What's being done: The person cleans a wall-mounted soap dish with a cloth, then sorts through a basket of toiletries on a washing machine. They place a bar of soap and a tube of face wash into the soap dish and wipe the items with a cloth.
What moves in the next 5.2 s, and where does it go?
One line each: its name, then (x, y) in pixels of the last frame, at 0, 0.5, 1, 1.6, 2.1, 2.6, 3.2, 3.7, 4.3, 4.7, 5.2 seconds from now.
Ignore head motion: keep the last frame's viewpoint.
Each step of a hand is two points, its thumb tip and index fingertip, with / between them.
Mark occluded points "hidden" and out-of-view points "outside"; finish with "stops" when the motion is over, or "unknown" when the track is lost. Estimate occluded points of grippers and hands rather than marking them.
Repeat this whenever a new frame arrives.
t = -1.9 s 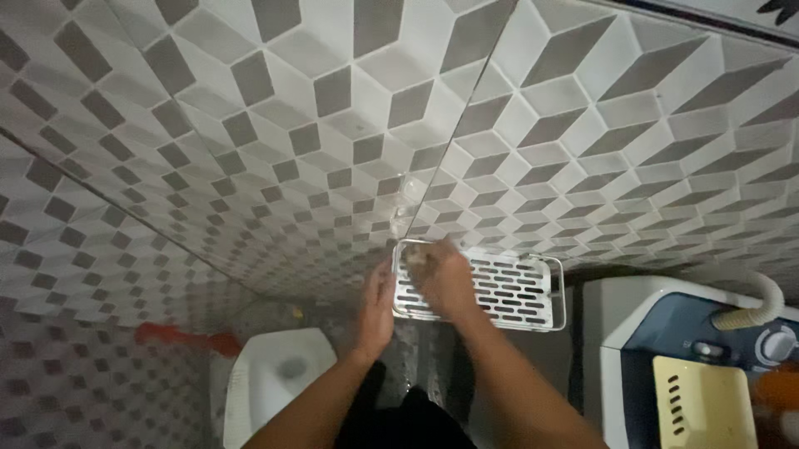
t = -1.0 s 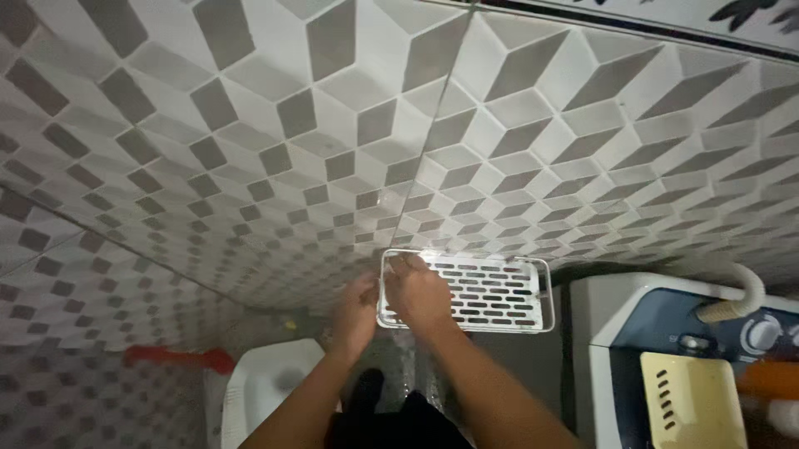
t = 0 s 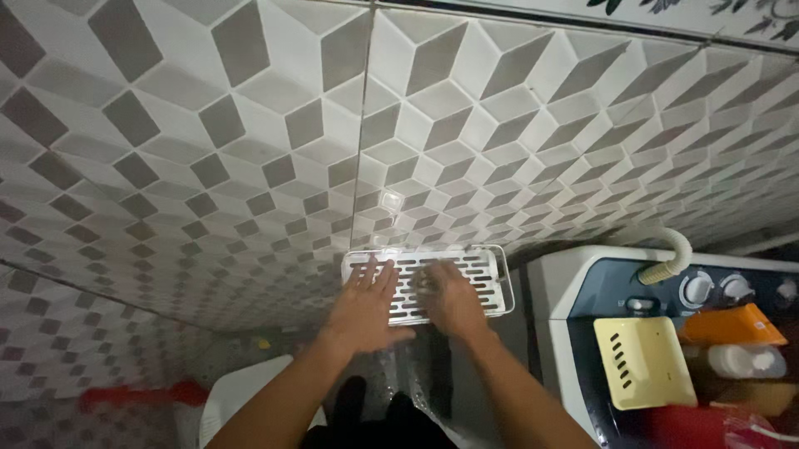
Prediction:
beige cleaning cloth: (424, 284) (431, 275) (473, 274) (428, 291) (384, 304) (401, 277) (385, 299) (439, 359) (420, 352) (409, 347) (455, 342)
left hand: (413, 336)/(390, 272) (408, 326)/(391, 268) (405, 334)/(396, 271) (411, 322)/(403, 287) (341, 284)/(339, 281) (349, 300)/(349, 305) (348, 301)/(353, 319) (360, 302)/(336, 281) (404, 321)/(368, 278) stops
right hand: (431, 298)/(434, 268) (431, 281)/(437, 264) (463, 270)/(480, 268) (431, 289)/(436, 281) (377, 309)/(373, 304) (387, 293)/(396, 276) (372, 308)/(384, 301) (453, 340)/(440, 341) (415, 301)/(384, 286) (447, 318)/(420, 302) (492, 323)/(478, 308)

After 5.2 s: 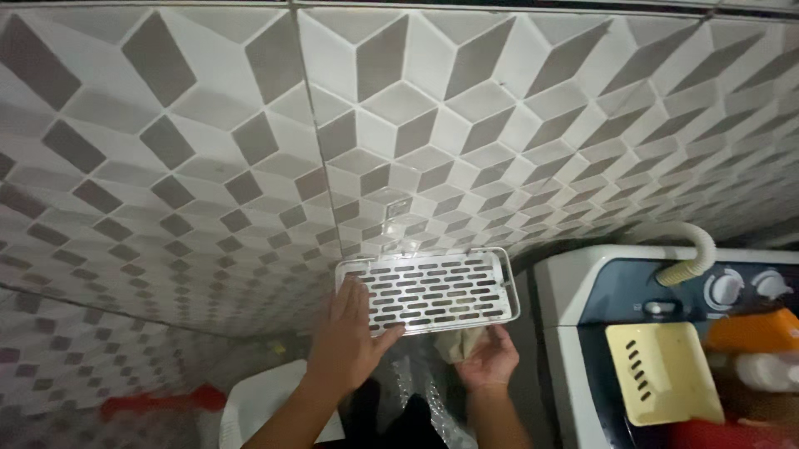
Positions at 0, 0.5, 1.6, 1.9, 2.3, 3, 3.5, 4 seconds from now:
beige cleaning cloth: (459, 344) (528, 345) (501, 296) (502, 314) (371, 276) (336, 279) (314, 233) (312, 265)
left hand: (400, 330)/(359, 287) (414, 339)/(389, 291) (423, 334)/(400, 293) (426, 333)/(402, 291) (338, 285)/(342, 285) (324, 290)/(349, 293) (319, 292)/(331, 286) (294, 297)/(313, 293)
right hand: (496, 324)/(482, 309) (544, 346)/(533, 331) (505, 292)/(522, 297) (523, 303)/(528, 306) (391, 262)/(399, 255) (331, 288)/(337, 257) (318, 273)/(315, 244) (317, 280)/(309, 260)

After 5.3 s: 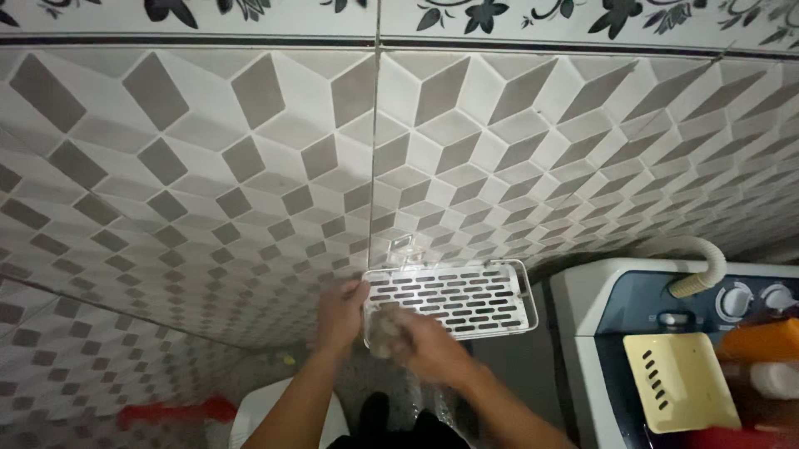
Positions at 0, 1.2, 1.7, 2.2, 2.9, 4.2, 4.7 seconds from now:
beige cleaning cloth: (386, 331) (401, 305) (456, 304) (413, 312) (412, 313) (407, 312) (393, 307)
left hand: (366, 283)/(366, 286) (370, 284)/(367, 286) (393, 323)/(387, 311) (392, 320)/(392, 315) (390, 322)/(389, 317) (389, 320)/(388, 317) (371, 300)/(377, 296)
right hand: (394, 337)/(392, 320) (403, 318)/(412, 314) (453, 294)/(452, 281) (401, 318)/(409, 311) (402, 312)/(415, 312) (398, 317)/(414, 315) (390, 312)/(388, 310)

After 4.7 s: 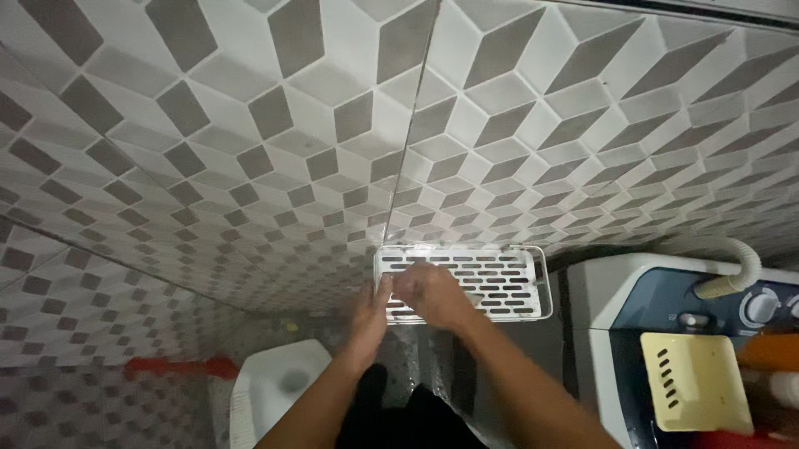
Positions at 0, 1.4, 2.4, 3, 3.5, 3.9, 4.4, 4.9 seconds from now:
beige cleaning cloth: (404, 287) (458, 341) (499, 308) (565, 345) outside outside (781, 424) (781, 424)
pale yellow slotted soap dish: (694, 383) (694, 383) (694, 383) (694, 383) (694, 383) (699, 410) (645, 379) (477, 294)
left hand: (384, 277)/(388, 274) (379, 302)/(386, 305) (423, 328)/(421, 319) (526, 346)/(523, 337) (608, 387)/(595, 376) (627, 358)/(616, 337) (566, 344)/(557, 330) (429, 299)/(420, 289)
right hand: (401, 291)/(399, 289) (475, 323)/(479, 324) (501, 311)/(510, 301) (541, 365)/(583, 330) outside outside outside (489, 309)/(489, 310)

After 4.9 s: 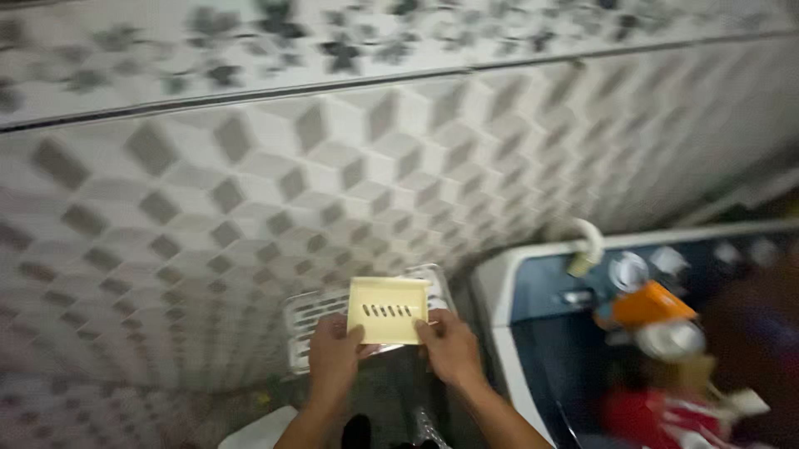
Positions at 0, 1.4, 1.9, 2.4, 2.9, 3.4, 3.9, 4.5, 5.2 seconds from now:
pale yellow slotted soap dish: (388, 311) (342, 317) (345, 319) (343, 316) (343, 317) (338, 320) (330, 319) (347, 307) (347, 307)
left hand: (361, 326)/(355, 319) (318, 336)/(309, 337) (314, 336)/(318, 346) (318, 338)/(318, 343) (319, 342)/(317, 348) (335, 339)/(316, 326) (365, 359)/(350, 323) outside outside
right hand: (420, 324)/(424, 325) (379, 321)/(388, 318) (379, 327)/(388, 325) (379, 318)/(382, 300) (378, 321)/(381, 300) (376, 323)/(377, 305) (442, 389)/(442, 382) outside outside

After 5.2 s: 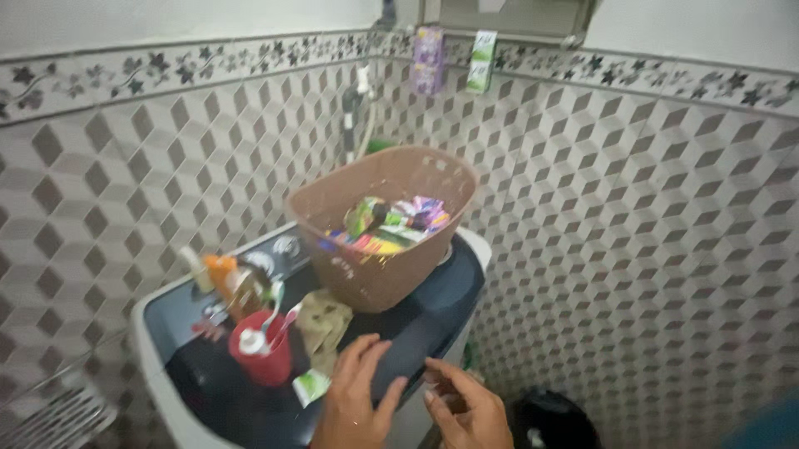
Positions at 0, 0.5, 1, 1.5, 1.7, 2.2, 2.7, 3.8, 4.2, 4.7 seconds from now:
green scouring pad packet: (363, 215) (363, 215) (363, 215) (349, 205) (350, 213) (350, 188) (381, 189) (356, 188) stops
black and green dish soap pouch: hidden hidden (397, 193) (398, 194) (412, 192) (405, 161) (393, 172) (421, 210) (424, 212) (426, 201)
left hand: (398, 383)/(385, 344) (409, 200)/(400, 187) (365, 207)/(365, 198) (346, 210)/(336, 212) (336, 200)/(330, 196) (343, 180)/(337, 168) (381, 169)/(359, 171) (379, 245)/(352, 242) (382, 251)/(355, 237) (380, 249)/(362, 231)
right hand: (432, 394)/(432, 360) (463, 211)/(458, 197) (418, 200)/(408, 192) (405, 205)/(380, 195) (412, 193)/(399, 196) (393, 154)/(391, 144) (380, 154)/(388, 153) (419, 203)/(403, 205) (433, 210)/(416, 205) (408, 210)/(374, 200)

